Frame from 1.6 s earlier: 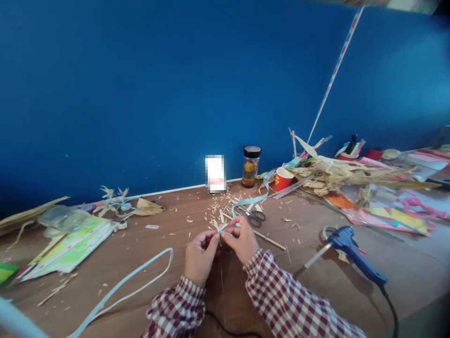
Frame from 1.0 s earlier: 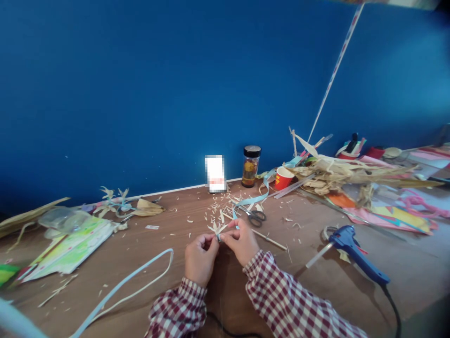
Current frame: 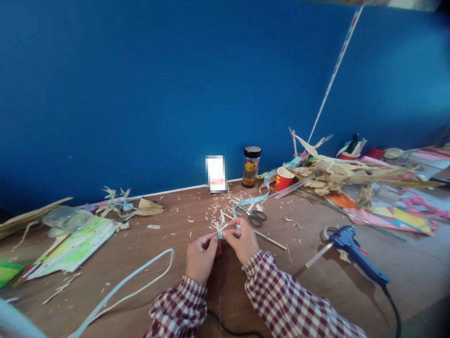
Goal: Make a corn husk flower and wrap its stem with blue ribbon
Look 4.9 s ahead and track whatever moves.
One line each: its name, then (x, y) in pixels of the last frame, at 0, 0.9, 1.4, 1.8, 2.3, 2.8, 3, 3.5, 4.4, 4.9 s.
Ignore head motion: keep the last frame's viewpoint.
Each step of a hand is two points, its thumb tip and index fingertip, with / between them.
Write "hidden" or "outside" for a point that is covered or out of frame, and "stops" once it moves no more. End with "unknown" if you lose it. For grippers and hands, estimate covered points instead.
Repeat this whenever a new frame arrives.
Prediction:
corn husk flower on wire stem: (219, 231) (214, 228) (208, 224) (207, 223) (208, 228) stops
left hand: (219, 235)/(220, 233) (220, 237)/(216, 230) (210, 232)/(205, 226) (209, 231)/(204, 224) (211, 236)/(206, 228) (214, 240)/(217, 232) (215, 241)/(219, 234) (214, 240)/(217, 237) (208, 236)/(212, 232) (217, 243)/(222, 235)
right hand: (223, 232)/(230, 225) (229, 226)/(229, 225) (230, 226)/(234, 227) (245, 215)/(244, 230) (224, 230)/(220, 237) (221, 238)/(216, 241) (223, 236)/(218, 241) (222, 238)/(217, 241) (221, 237)/(218, 237) (222, 236)/(220, 236)

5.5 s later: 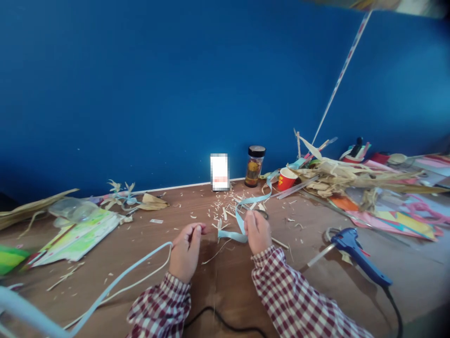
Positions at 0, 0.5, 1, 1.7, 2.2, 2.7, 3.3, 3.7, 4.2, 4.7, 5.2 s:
corn husk flower on wire stem: (219, 230) (219, 230) (218, 232) (211, 219) (218, 225) (218, 231) (216, 237) (208, 232) (212, 233) stops
long light blue ribbon: (250, 200) (251, 201) (244, 205) (244, 205) (249, 203) (249, 203) (247, 205) (242, 205) stops
thin corn husk strip: (217, 253) (217, 253) (224, 270) (246, 217) hidden hidden hidden hidden hidden hidden hidden
left hand: (201, 227)/(205, 227) (202, 232)/(203, 224) (217, 248)/(214, 255) (210, 236)/(209, 239) (222, 245)/(223, 244) (214, 238)/(214, 238) (218, 241)/(217, 244) (211, 236)/(210, 242) (213, 237)/(214, 240) (214, 240)/(215, 239) (213, 239)/(214, 243)
right hand: (249, 212)/(246, 224) (238, 220)/(234, 216) (229, 249)/(229, 249) (251, 202)/(250, 204) (223, 228)/(220, 231) (220, 235)/(220, 240) (217, 242)/(217, 243) (229, 230)/(226, 229) (213, 242)/(217, 248) stops

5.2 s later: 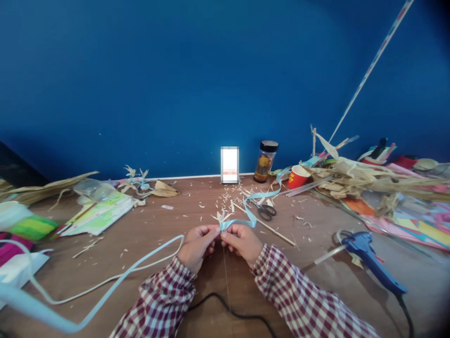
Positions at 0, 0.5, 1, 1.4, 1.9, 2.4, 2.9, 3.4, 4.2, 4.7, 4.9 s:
right hand: (221, 233)/(223, 238) (219, 235)/(222, 241) (222, 230)/(223, 234) (224, 228)/(226, 236) (223, 227)/(224, 232) (223, 229)/(224, 237) (222, 230)/(223, 238) (223, 230)/(222, 238) (222, 234)/(223, 242) (240, 219)/(238, 227) (229, 226)/(226, 228)

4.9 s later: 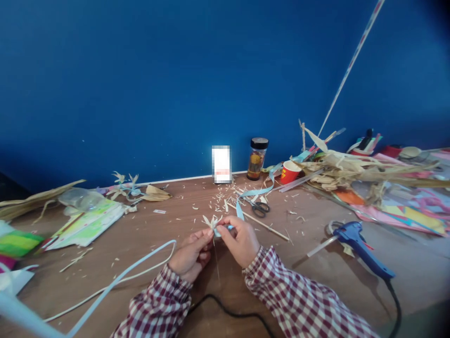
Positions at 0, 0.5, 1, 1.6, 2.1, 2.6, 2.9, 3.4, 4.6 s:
corn husk flower on wire stem: (212, 225) (216, 226) (217, 225) (205, 212) (221, 205) (222, 200) (216, 201) (213, 205) (213, 208)
long light blue ribbon: (243, 194) (243, 194) (243, 194) (269, 190) (279, 204) (270, 201) (265, 203) stops
left hand: (216, 232)/(213, 238) (218, 232)/(217, 234) (220, 232)/(218, 233) (208, 233)/(204, 222) (219, 222)/(227, 215) (224, 207)/(221, 207) (219, 208)/(215, 208) (218, 211)/(211, 211) (218, 214)/(214, 216)
right hand: (221, 226)/(218, 228) (220, 232)/(220, 235) (220, 229)/(221, 234) (216, 225)/(211, 232) (219, 210)/(219, 221) (222, 202)/(223, 209) (218, 203)/(220, 212) (217, 212)/(214, 216) (218, 213)/(215, 219)

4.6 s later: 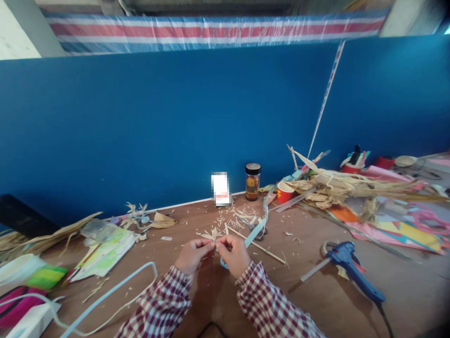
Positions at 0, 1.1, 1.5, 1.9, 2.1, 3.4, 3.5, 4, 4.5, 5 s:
corn husk flower on wire stem: (213, 237) (204, 246) (201, 250) (200, 249) (190, 247) (207, 246) (207, 246) (209, 249) stops
long light blue ribbon: (257, 229) (254, 235) (257, 233) (257, 232) (236, 242) (259, 231) stops
left hand: (217, 243)/(214, 244) (209, 249)/(209, 253) (205, 253)/(206, 258) (203, 252)/(203, 257) (194, 251)/(194, 255) (211, 251)/(209, 253) (212, 252)/(209, 253) (213, 254)/(209, 256) (214, 255)/(208, 255) (212, 255)/(212, 253)
right hand: (217, 242)/(215, 247) (210, 253)/(210, 255) (218, 256)/(222, 258) (226, 257)/(232, 260) (239, 242)/(245, 243) (212, 252)/(211, 253) (212, 254)/(212, 254) (213, 258)/(213, 260) (213, 261)/(214, 264) (213, 255)/(216, 257)

